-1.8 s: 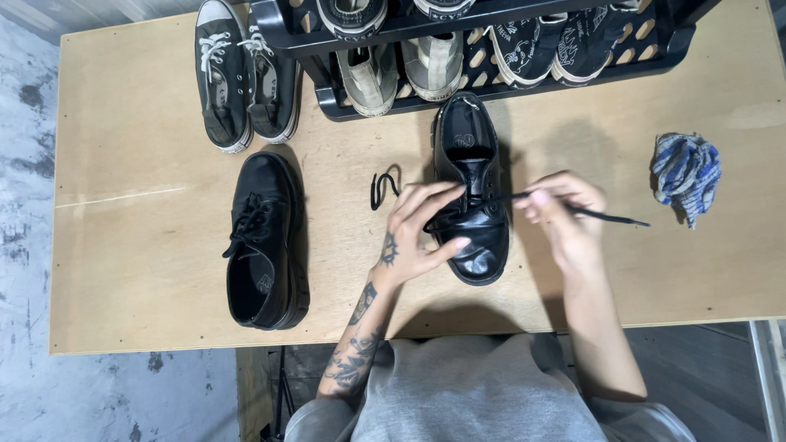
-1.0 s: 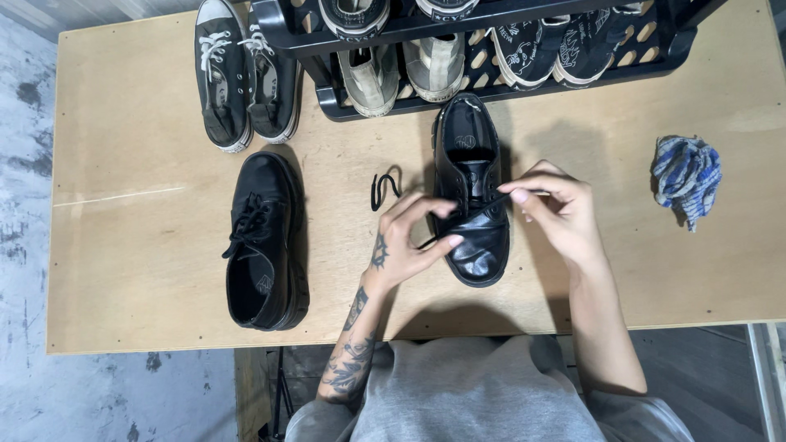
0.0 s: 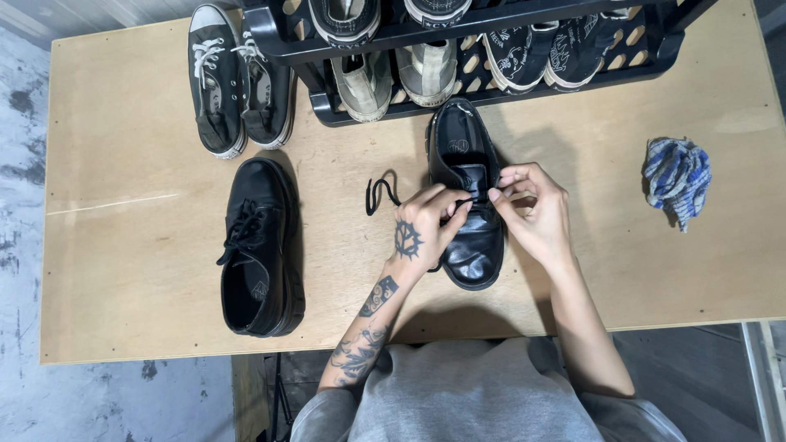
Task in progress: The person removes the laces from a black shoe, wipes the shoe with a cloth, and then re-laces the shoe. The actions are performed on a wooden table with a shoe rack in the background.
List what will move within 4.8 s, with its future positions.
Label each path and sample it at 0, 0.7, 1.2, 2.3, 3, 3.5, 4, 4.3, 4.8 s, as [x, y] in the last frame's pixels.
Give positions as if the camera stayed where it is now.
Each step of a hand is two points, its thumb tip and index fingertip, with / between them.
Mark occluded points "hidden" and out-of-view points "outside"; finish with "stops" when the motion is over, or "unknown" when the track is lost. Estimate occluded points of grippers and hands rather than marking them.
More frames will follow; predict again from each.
black shoelace: [476, 200] [479, 202] [484, 200] [487, 198] [494, 199] [472, 206] [466, 207] [465, 207] [466, 199]
left hand: [466, 206]/[466, 197] [473, 205]/[473, 200] [473, 205]/[475, 199] [464, 192]/[471, 182] [449, 192]/[460, 183] [446, 212]/[436, 206] [432, 203]/[420, 200] [431, 208]/[418, 204] [465, 206]/[458, 178]
right hand: [493, 191]/[504, 174] [496, 191]/[503, 172] [502, 193]/[500, 182] [572, 177]/[575, 178] outside/[770, 185] [583, 182]/[581, 172] [506, 205]/[506, 197] [511, 204]/[513, 198] [488, 205]/[485, 187]

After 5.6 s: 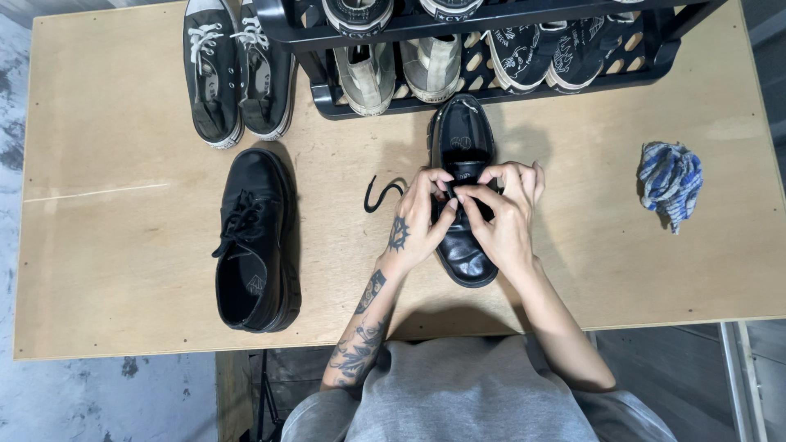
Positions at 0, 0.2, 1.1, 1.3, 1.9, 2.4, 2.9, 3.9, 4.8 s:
black shoelace: [452, 193] [450, 195] [435, 196] [435, 196] [430, 196] [418, 201] [414, 199] [471, 209] [454, 211]
left hand: [452, 200]/[446, 175] [448, 193]/[441, 184] [341, 156]/[359, 164] [337, 158]/[348, 168] [328, 165]/[332, 172] [392, 212]/[383, 202] [371, 200]/[365, 201] [463, 215]/[462, 211] [471, 236]/[464, 220]
right hand: [462, 198]/[461, 190] [462, 199]/[461, 191] [494, 226]/[508, 211] [500, 220]/[508, 211] [499, 216]/[503, 204] [453, 221]/[453, 199] [451, 218]/[456, 210] [606, 211]/[602, 202] [456, 243]/[457, 235]

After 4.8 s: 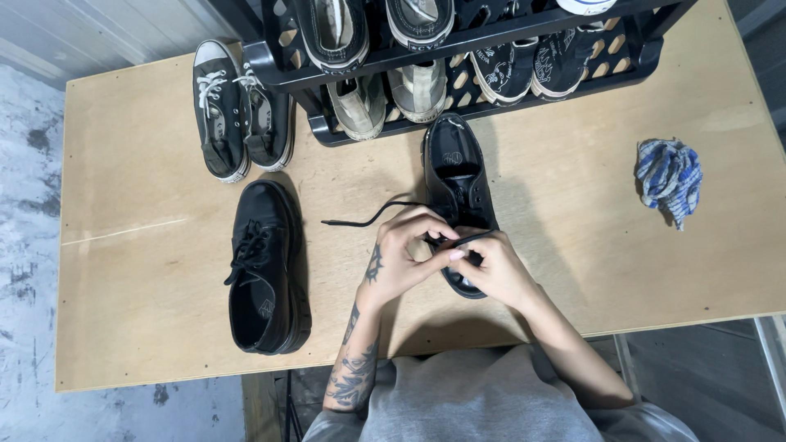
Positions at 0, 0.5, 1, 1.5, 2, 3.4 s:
black shoelace: [442, 228] [419, 216] [458, 210] [474, 209] stops
left hand: [458, 251]/[450, 237] [376, 200]/[380, 184] [455, 215]/[458, 201] [469, 209]/[468, 202] [466, 210]/[469, 204] [453, 201]/[458, 192]
right hand: [448, 259]/[449, 251] [449, 249]/[447, 234] [474, 203]/[491, 183] [488, 200]/[502, 176] [496, 198]/[494, 180] [599, 181]/[599, 181]

